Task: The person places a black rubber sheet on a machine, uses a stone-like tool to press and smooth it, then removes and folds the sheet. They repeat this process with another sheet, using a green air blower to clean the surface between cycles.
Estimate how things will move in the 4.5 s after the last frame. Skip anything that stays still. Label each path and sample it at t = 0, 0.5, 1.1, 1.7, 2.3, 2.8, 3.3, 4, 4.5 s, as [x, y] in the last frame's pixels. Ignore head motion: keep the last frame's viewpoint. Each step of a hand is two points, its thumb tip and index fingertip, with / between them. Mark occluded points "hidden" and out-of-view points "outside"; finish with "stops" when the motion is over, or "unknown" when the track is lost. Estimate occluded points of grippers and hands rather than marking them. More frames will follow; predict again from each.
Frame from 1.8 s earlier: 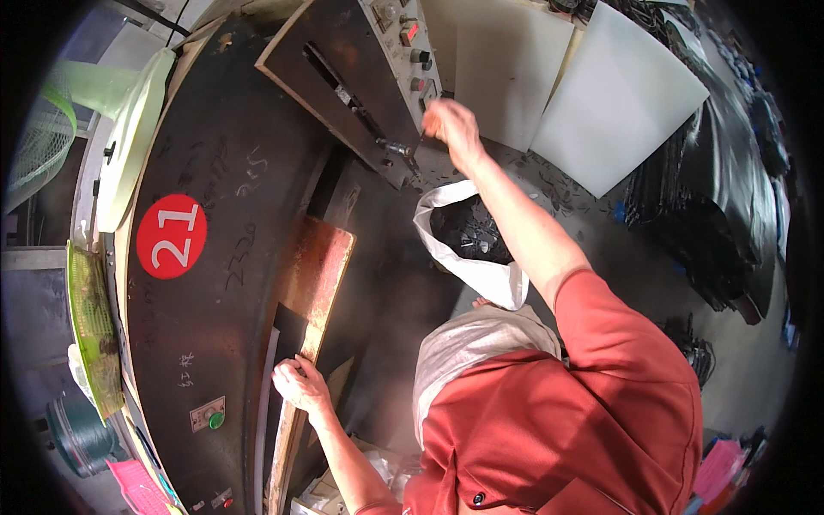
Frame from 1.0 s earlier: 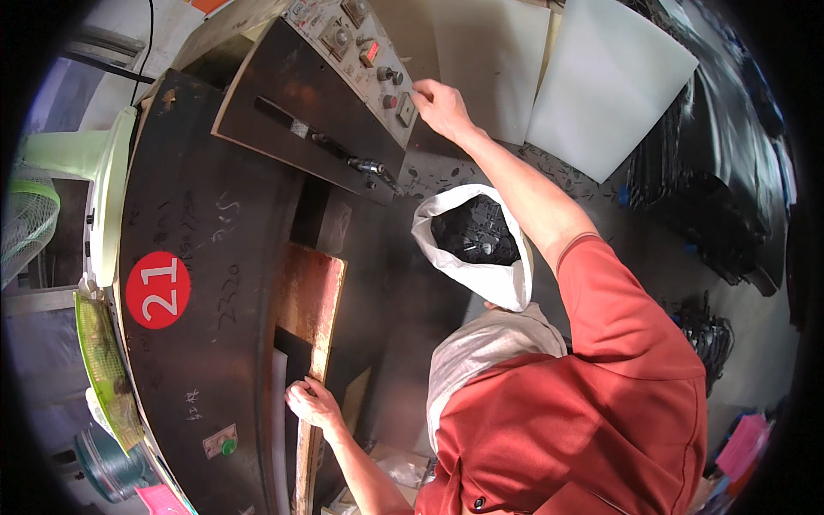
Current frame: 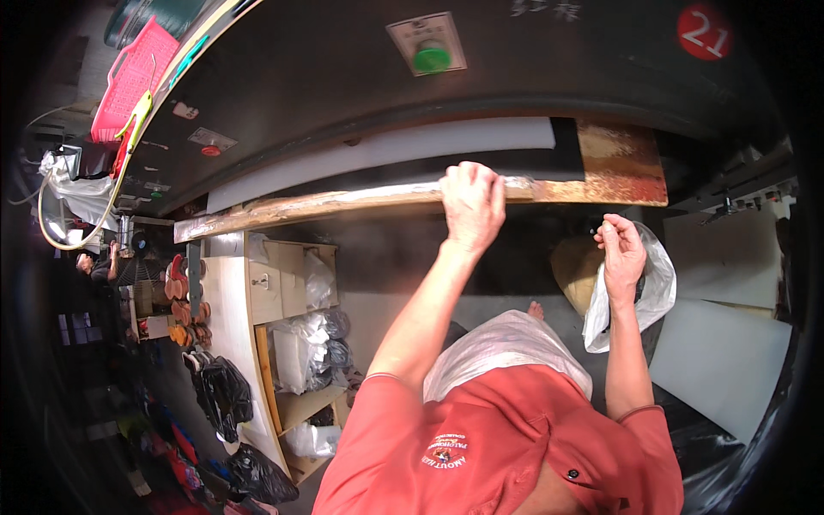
sliding wooden tray with white cutting board: [380, 154] [373, 212] [396, 227] stops
sole-shaped metal cutting die: hidden [341, 171] [335, 172] [499, 187] [606, 202] [608, 244] stops
left hand: [499, 182]/[493, 180] [374, 266]/[379, 256] [328, 233]/[313, 197] [445, 247]/[449, 200] [406, 187]/[394, 143] [469, 373]/[506, 352] [434, 298]/[493, 379] outside outside
right hand: [606, 226]/[605, 218] [388, 202]/[402, 166] [355, 225]/[358, 175] [510, 256]/[559, 212] [596, 263]/[625, 225] [586, 347]/[600, 343] [453, 451]/[467, 431] [474, 503]/[482, 495] [408, 463]/[409, 458]

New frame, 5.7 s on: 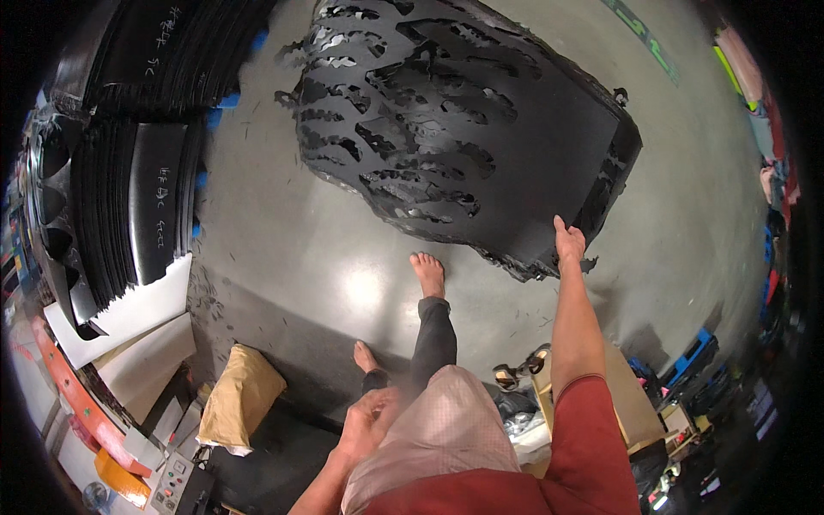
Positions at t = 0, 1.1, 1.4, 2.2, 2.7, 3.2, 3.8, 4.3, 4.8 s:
black rubber sheet with cutouts: [476, 135] outside outside [278, 507] outside outside outside outside outside
left hand: [393, 407]/[395, 392] outside outside outside outside outside outside outside outside
right hand: [555, 218]/[572, 229] outside outside/[267, 513] outside outside outside outside outside outside

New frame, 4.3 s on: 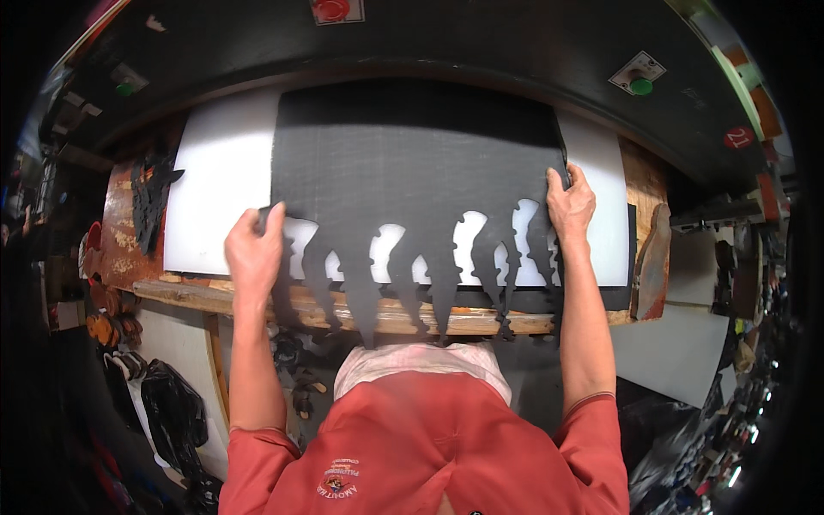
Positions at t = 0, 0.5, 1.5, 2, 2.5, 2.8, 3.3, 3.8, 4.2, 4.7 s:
sliding wooden tray with white cutting board: [399, 187] [399, 187] [399, 187] [399, 187] [399, 187] [373, 209] [392, 240] [388, 255] [388, 253] [377, 277]
sole-shaped metal cutting die: [653, 260] [653, 260] [612, 228] [344, 129] [374, 153] [388, 169] hidden hidden hidden [399, 244]
black rubber sheet with cutouts: [415, 193] [422, 201] [425, 217] stops
left hand: [278, 207]/[263, 234] [328, 206]/[308, 170] [319, 194]/[296, 165] [334, 202]/[304, 166] [322, 203]/[306, 172] [371, 301]/[363, 303] [365, 282]/[357, 291] [403, 298]/[396, 295] [408, 291]/[402, 289] [408, 345]/[403, 344]
right hand: [554, 171]/[567, 166] [586, 203]/[604, 186] [602, 267]/[617, 222] [382, 192]/[370, 131] [418, 218]/[435, 153] [422, 216]/[440, 169] [652, 210]/[648, 209] [542, 271]/[542, 274] [539, 270]/[540, 267] [544, 317]/[544, 313]

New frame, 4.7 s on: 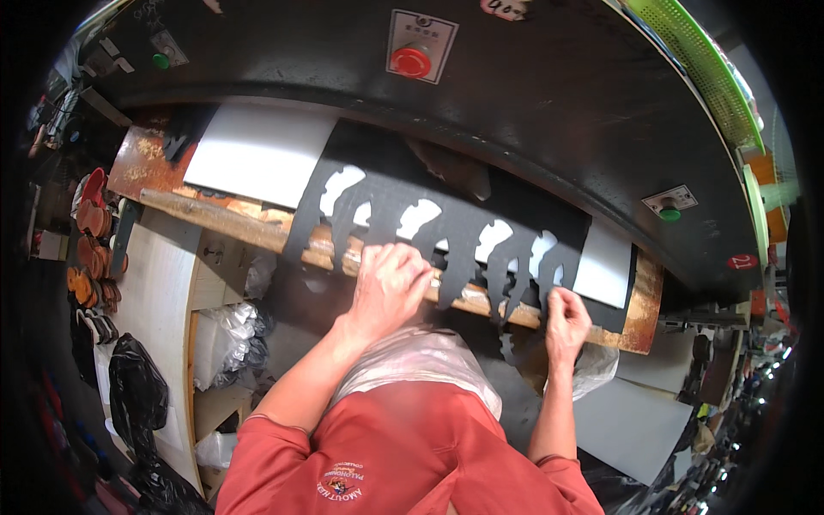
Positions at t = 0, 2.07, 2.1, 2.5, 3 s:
sliding wooden tray with white cutting board: [412, 206] [397, 269] [397, 269] [424, 295] [425, 349]
sole-shaped metal cutting die: [451, 167] [480, 247] [480, 248] [492, 268] hidden
left hand: [427, 276]/[424, 271] [338, 269]/[331, 234] [337, 269]/[330, 234] [370, 387]/[370, 390] [377, 367]/[374, 375]
right hand: [553, 293]/[553, 292] [497, 319]/[503, 263] [497, 319]/[503, 264] [503, 323]/[547, 287] [657, 348]/[651, 348]

